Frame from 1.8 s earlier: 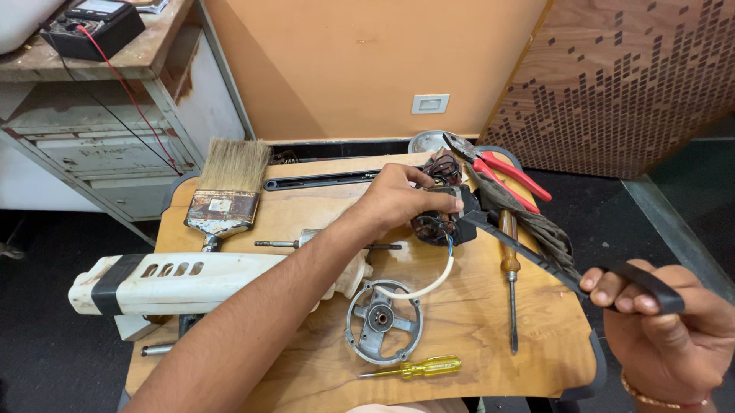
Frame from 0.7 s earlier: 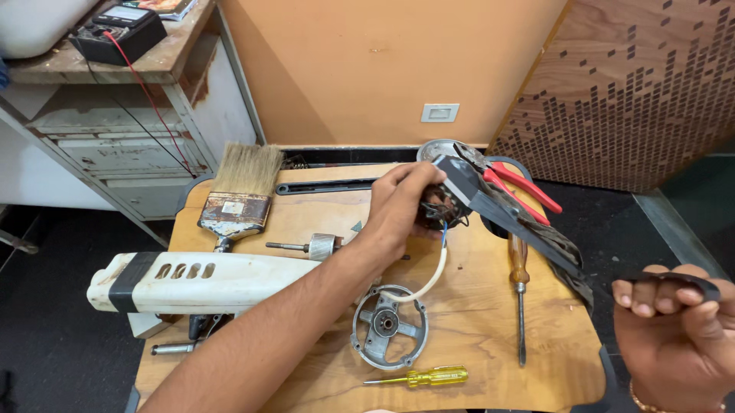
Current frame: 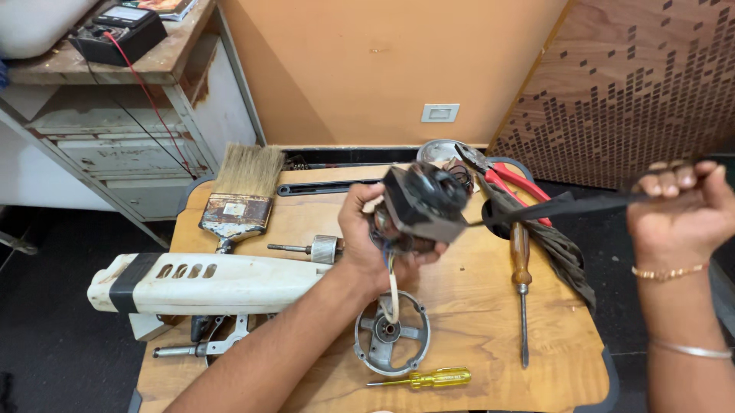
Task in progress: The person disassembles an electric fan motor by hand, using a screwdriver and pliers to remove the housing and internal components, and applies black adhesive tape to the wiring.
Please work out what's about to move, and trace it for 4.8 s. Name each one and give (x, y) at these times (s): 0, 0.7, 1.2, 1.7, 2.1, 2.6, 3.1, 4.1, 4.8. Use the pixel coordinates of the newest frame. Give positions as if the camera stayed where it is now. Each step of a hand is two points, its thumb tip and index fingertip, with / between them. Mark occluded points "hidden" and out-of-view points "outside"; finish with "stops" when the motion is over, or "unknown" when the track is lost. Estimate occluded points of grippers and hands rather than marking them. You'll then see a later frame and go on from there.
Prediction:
fan motor stator with copper windings: (420, 209) (464, 318) (461, 238) (431, 191) (411, 190) (469, 219) (477, 227) (476, 234) (476, 234)
black tape strip: (580, 205) (619, 181) (619, 158) (606, 163) (625, 166) (654, 170) (688, 175) (558, 165) (536, 153)
left hand: (375, 182)/(428, 181) (477, 317)/(475, 285) (469, 210)/(453, 235) (407, 165)/(423, 182) (382, 166)/(404, 185) (489, 243)/(460, 183) (507, 242)/(478, 183) (525, 202)/(544, 203) (540, 139)/(560, 143)
right hand: (718, 175)/(700, 186) (728, 58)/(709, 84) (524, 147)/(522, 172) (488, 170)/(489, 195) (487, 172)/(487, 196) (689, 88)/(672, 121) (672, 98)/(668, 124) (571, 121)/(586, 163) (501, 183)/(556, 118)

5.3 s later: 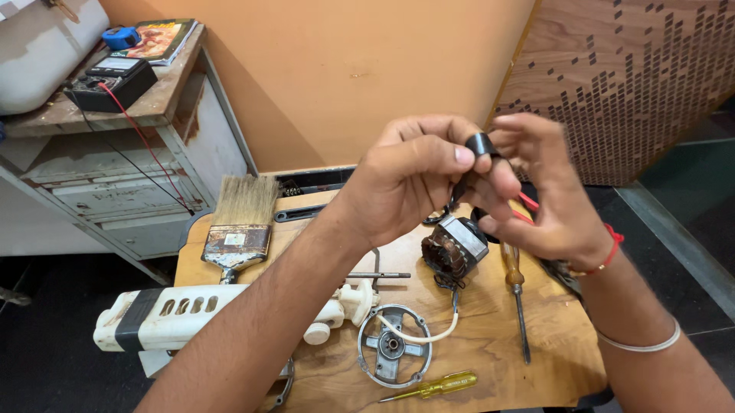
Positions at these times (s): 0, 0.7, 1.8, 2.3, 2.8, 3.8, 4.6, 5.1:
black tape strip: (479, 155) (495, 139) (463, 150) (478, 157) (526, 134) (508, 189) (461, 159) (499, 161)
left hand: (456, 152)/(469, 170) (467, 126)/(488, 71) (455, 116)/(456, 88) (447, 145)/(454, 104) (462, 214)/(488, 170) (450, 211)/(516, 171) (432, 133)/(452, 98) (462, 204)/(494, 198)
right hand: (477, 187)/(503, 150) (511, 206)/(497, 200) (489, 235)/(488, 215) (548, 217)/(542, 203) (642, 68)/(604, 64) (533, 92)/(534, 73) (489, 267)/(464, 247) (621, 26)/(541, 32)

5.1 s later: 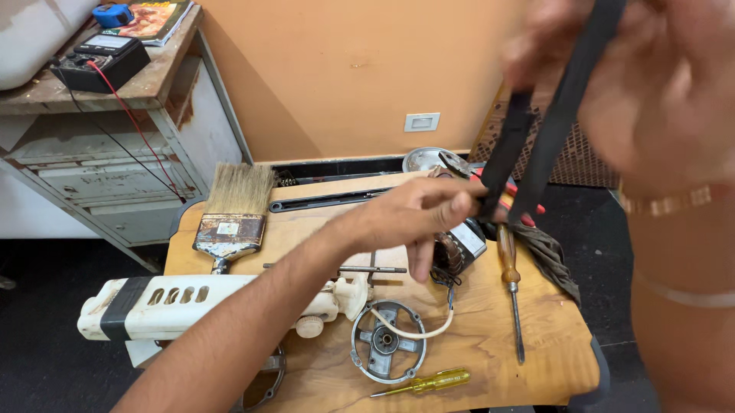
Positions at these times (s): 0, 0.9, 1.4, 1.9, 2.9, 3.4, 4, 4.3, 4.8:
black tape strip: (505, 155) (532, 185) (513, 120) (456, 115) (512, 210) (489, 200) (517, 187) (457, 121) (479, 209)
left hand: (467, 197)/(497, 193) (443, 122)/(535, 168) (377, 68)/(516, 101) (361, 72)/(452, 90) (401, 166)/(515, 205) (384, 128)/(503, 194) (390, 157)/(514, 172) (351, 88)/(462, 93) (417, 195)/(482, 207)
right hand: (644, 16)/(557, 21) (486, 167)/(488, 144) (456, 205)/(449, 206) (627, 268)/(567, 270) (466, 206)/(455, 166) (576, 87)/(562, 82) (441, 184)/(444, 175) (455, 275)/(448, 266) (522, 97)/(495, 78)

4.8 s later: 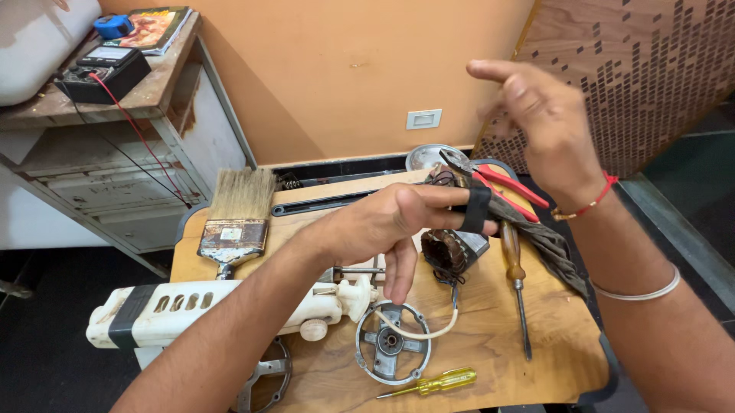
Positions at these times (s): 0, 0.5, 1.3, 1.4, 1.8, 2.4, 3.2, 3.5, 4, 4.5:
black tape strip: (477, 210) (483, 187) (470, 184) (454, 187) (462, 205) (463, 206) (451, 209) (448, 197) (462, 207) (449, 210)
left hand: (412, 199)/(481, 207) (374, 160)/(486, 173) (434, 213)/(471, 176) (391, 189)/(461, 173) (401, 206)/(461, 198) (452, 308)/(461, 219) (446, 320)/(448, 216) (453, 302)/(448, 201) (451, 304)/(456, 214) (448, 312)/(450, 212)
right hand: (517, 96)/(490, 78) (472, 212)/(456, 172) (519, 171)/(470, 168) (533, 156)/(495, 129) (469, 200)/(473, 171) (470, 212)/(453, 191) (470, 221)/(468, 210) (482, 222)/(483, 215) (480, 197)/(484, 178) (463, 220)/(472, 203)

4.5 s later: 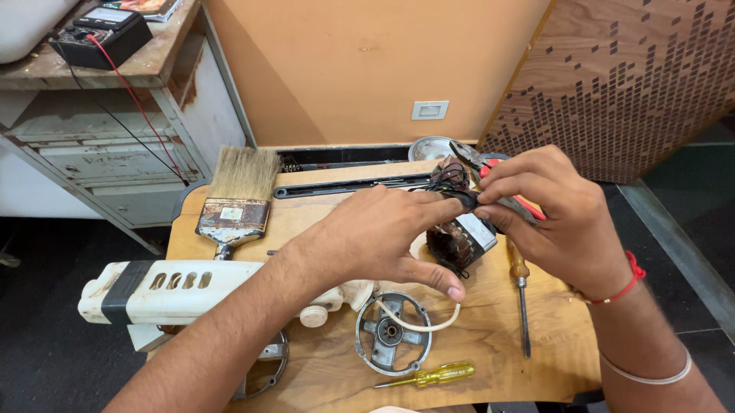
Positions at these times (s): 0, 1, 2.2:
left hand: (457, 305)/(463, 203) (456, 293)/(463, 214) (433, 268)/(464, 231)
right hand: (477, 212)/(488, 194) (527, 164)/(520, 166) (495, 187)/(500, 161)

